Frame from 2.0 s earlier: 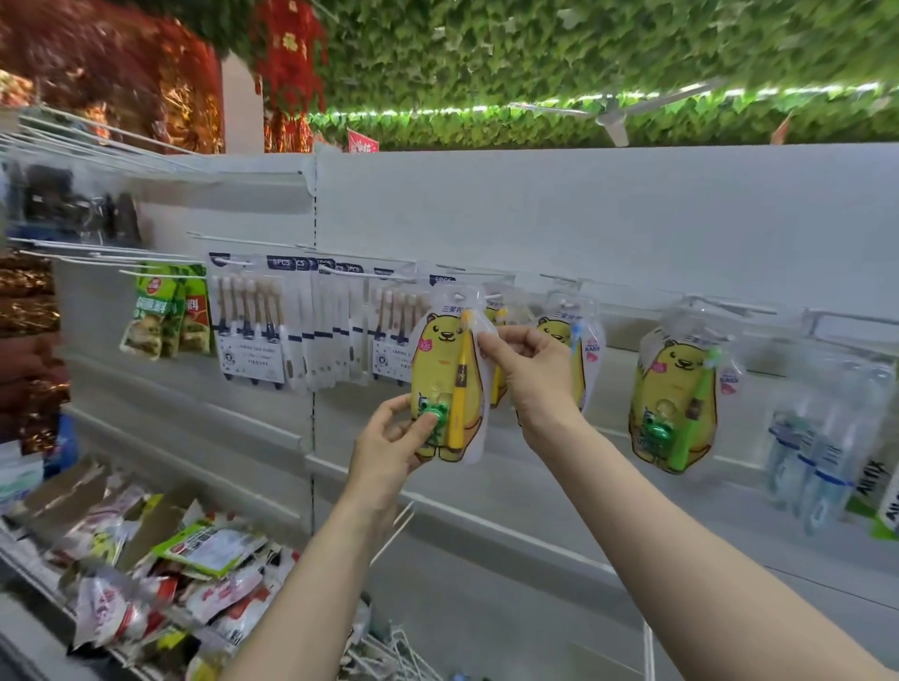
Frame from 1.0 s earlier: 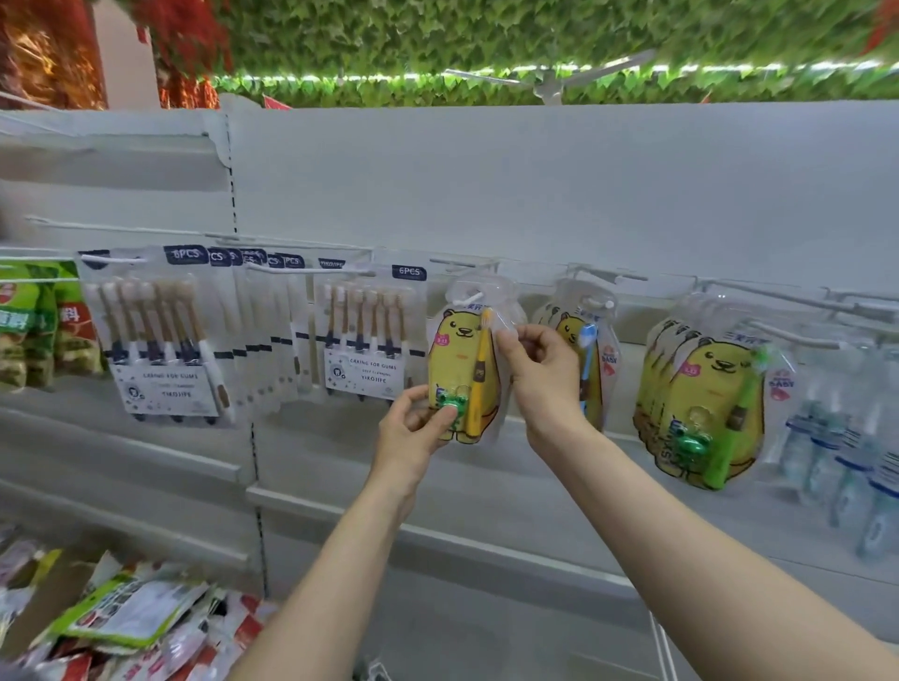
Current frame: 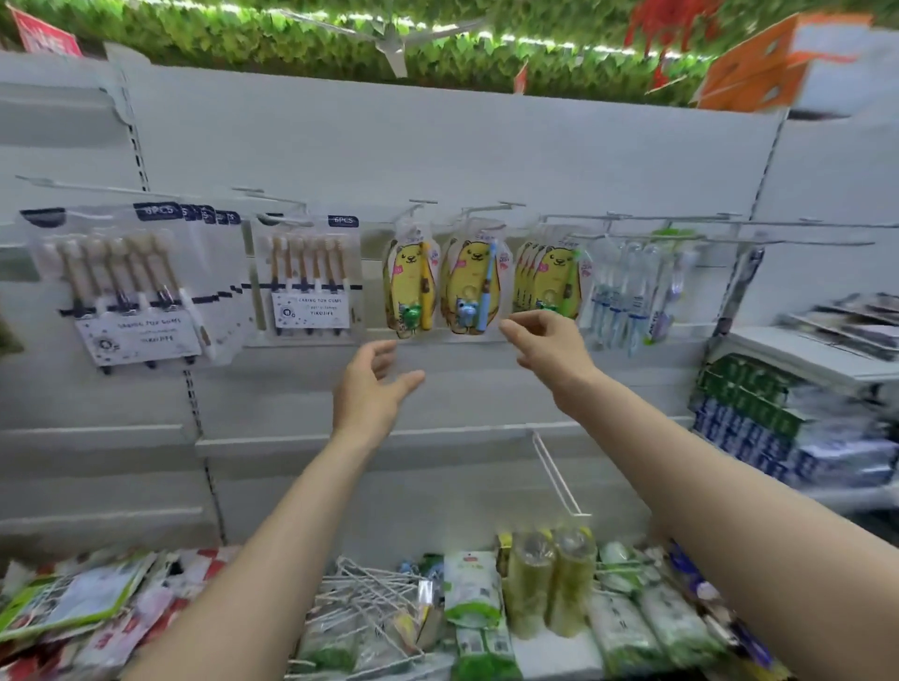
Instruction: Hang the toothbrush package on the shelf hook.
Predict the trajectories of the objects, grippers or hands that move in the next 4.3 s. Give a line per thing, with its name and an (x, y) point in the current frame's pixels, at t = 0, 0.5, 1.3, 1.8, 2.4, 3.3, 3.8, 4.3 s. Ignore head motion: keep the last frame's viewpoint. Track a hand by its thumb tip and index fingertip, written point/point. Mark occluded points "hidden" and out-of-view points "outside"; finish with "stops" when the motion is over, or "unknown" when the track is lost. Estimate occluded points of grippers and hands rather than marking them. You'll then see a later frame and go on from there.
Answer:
left hand: (423, 373)/(395, 345) (639, 396)/(617, 339) outside outside outside outside outside outside
right hand: (502, 321)/(505, 322) (736, 393)/(739, 350) outside outside outside outside outside outside

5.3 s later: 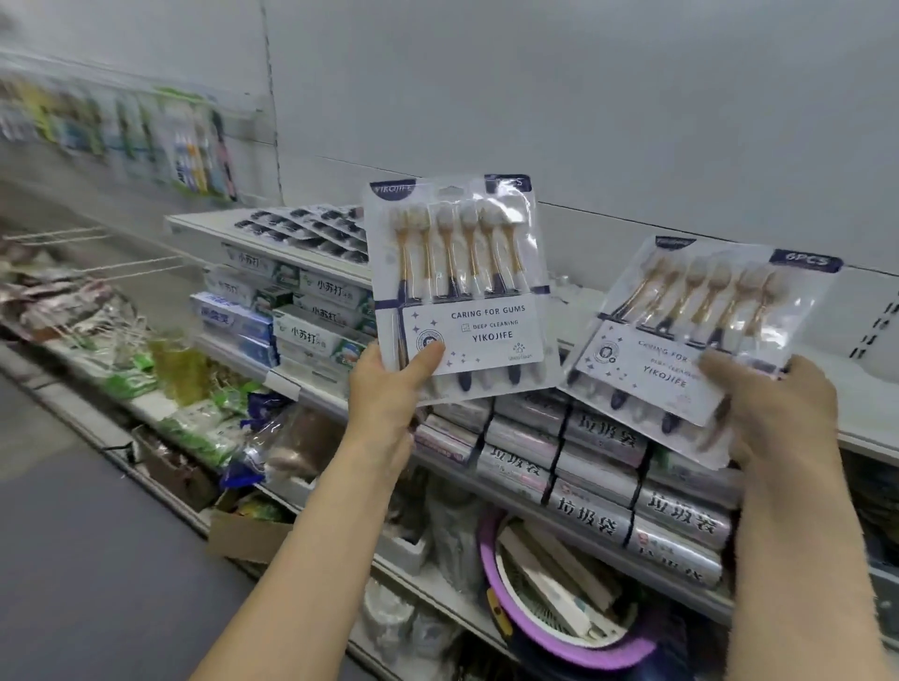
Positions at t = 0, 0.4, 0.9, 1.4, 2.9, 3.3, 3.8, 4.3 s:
white six-piece toothbrush pack: (695, 344) (517, 252) (107, 198) outside outside outside (6, 103) outside
white six-piece toothbrush pack: (461, 288) (227, 229) outside outside outside outside outside outside
left hand: (441, 349)/(427, 331) (227, 307)/(217, 284) outside outside outside outside outside outside
right hand: (708, 350)/(731, 353) (512, 281)/(536, 271) (123, 232)/(161, 219) outside/(4, 176) outside outside outside/(20, 115) outside

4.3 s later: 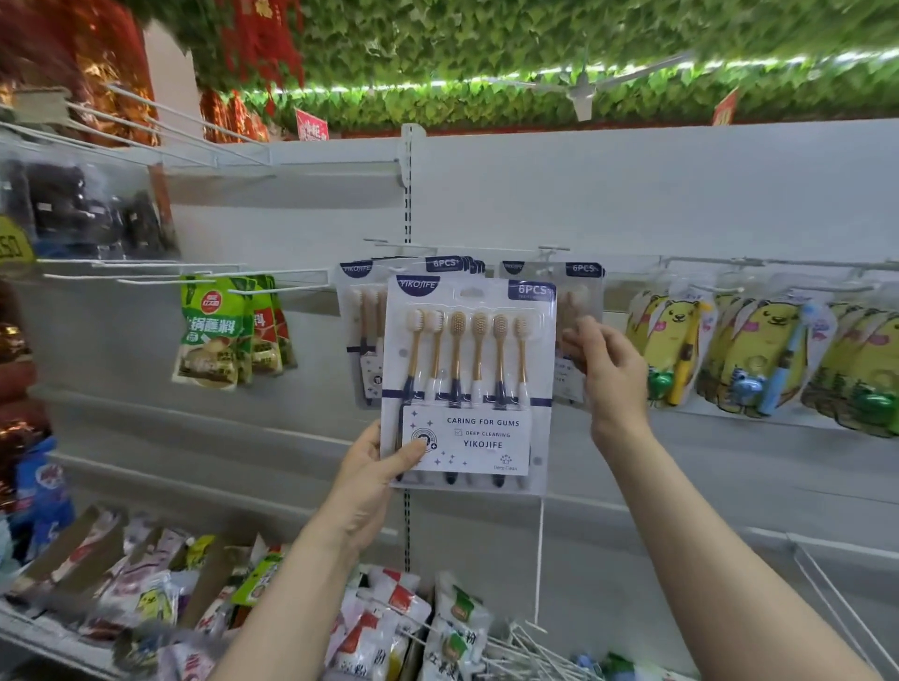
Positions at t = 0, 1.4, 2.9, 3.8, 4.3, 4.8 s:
white six-piece toothbrush pack: (468, 383) (539, 344) stops
left hand: (428, 450)/(421, 421) (502, 387)/(490, 388) (547, 419)/(524, 370) outside outside outside
right hand: (580, 325)/(575, 329) (587, 294)/(595, 298) (620, 384)/(636, 347) unknown

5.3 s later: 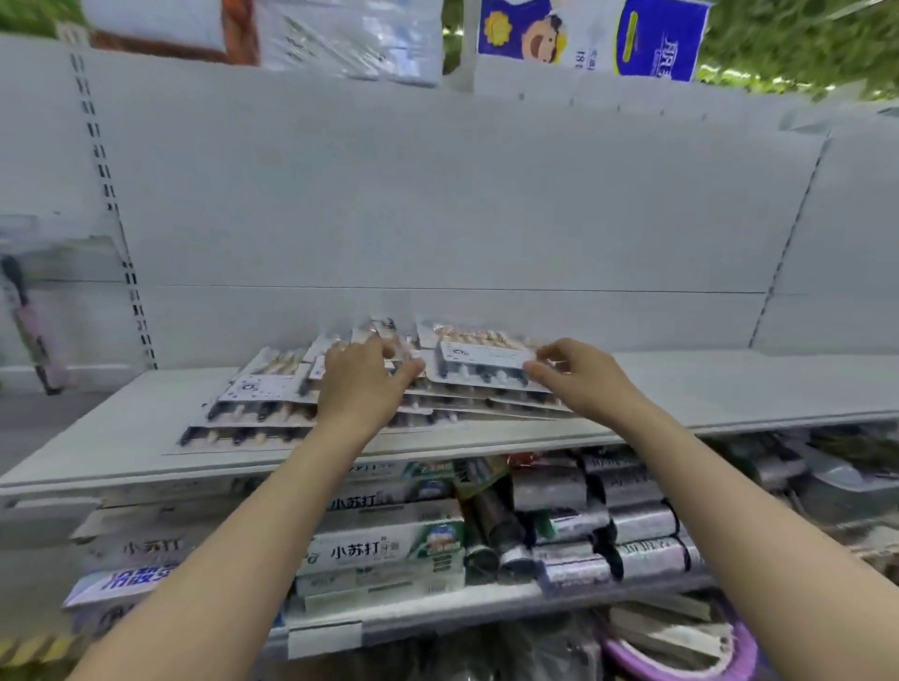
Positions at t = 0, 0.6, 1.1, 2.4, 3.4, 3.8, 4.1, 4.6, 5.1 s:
single black and pink toothbrush pack: (389, 341) (394, 331) (375, 337) (249, 355) outside outside outside outside (3, 324)
white six-piece toothbrush pack: (478, 355) (477, 357) (460, 355) (429, 347) outside (9, 379) (64, 333) (103, 294) (124, 291)
left hand: (422, 357)/(394, 356) (431, 343)/(390, 343) (371, 347)/(357, 355) (283, 418)/(283, 411) outside outside outside outside (12, 384)/(24, 373)
right hand: (524, 363)/(539, 353) (494, 356)/(517, 346) (476, 353)/(508, 347) (464, 372)/(475, 356) outside/(27, 427) (59, 412)/(96, 390) (111, 364)/(135, 347) (144, 323)/(169, 312) (162, 319)/(183, 305)

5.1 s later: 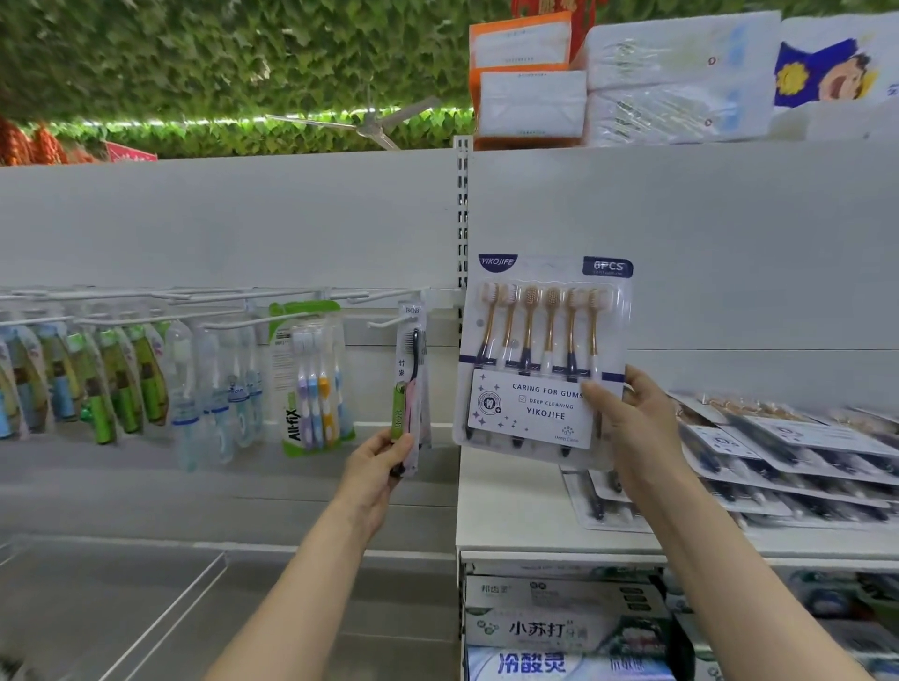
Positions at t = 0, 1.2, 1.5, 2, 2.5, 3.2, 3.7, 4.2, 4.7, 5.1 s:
white six-piece toothbrush pack: (544, 357) outside outside outside outside outside outside outside outside hidden
left hand: (413, 442)/(414, 431) outside outside outside outside outside outside outside outside outside
right hand: (585, 384)/(592, 370) outside outside outside outside outside outside outside outside outside

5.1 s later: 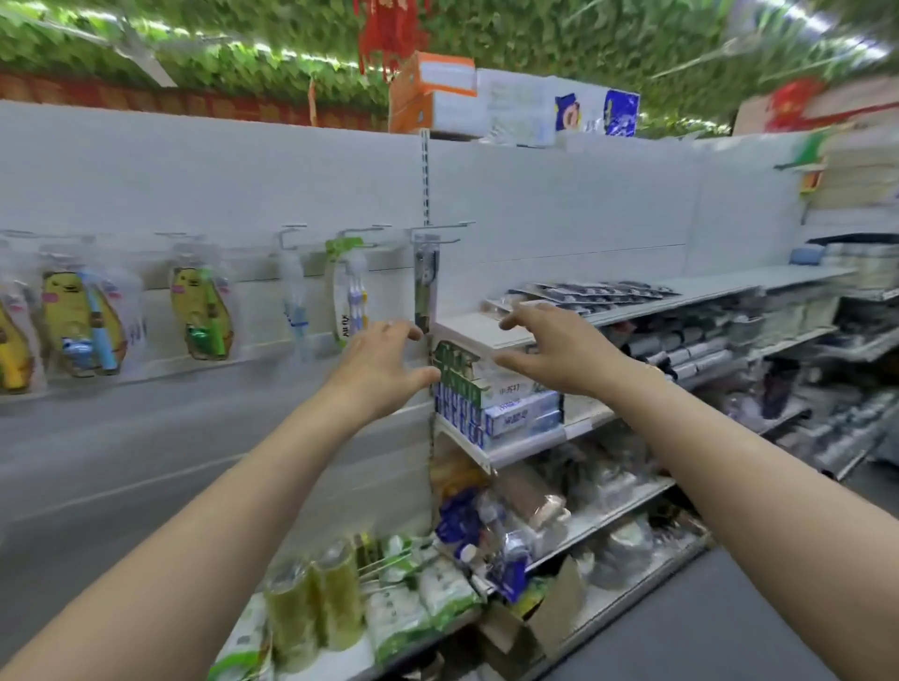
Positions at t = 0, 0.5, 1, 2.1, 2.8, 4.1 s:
white six-piece toothbrush pack: hidden hidden hidden (624, 285) (651, 289) (670, 291)
white six-piece toothbrush pack: hidden hidden (674, 270) (640, 287) (662, 287) (685, 265)
left hand: (440, 368)/(418, 334) (600, 303)/(583, 283) (660, 290)/(642, 276) (636, 276)/(609, 276) (662, 282)/(639, 283) (687, 314)/(669, 310)
right hand: (493, 353)/(503, 323) (631, 298)/(635, 283) (690, 284)/(690, 271) (658, 282)/(654, 280) (680, 282)/(670, 289) (709, 275)/(703, 266)

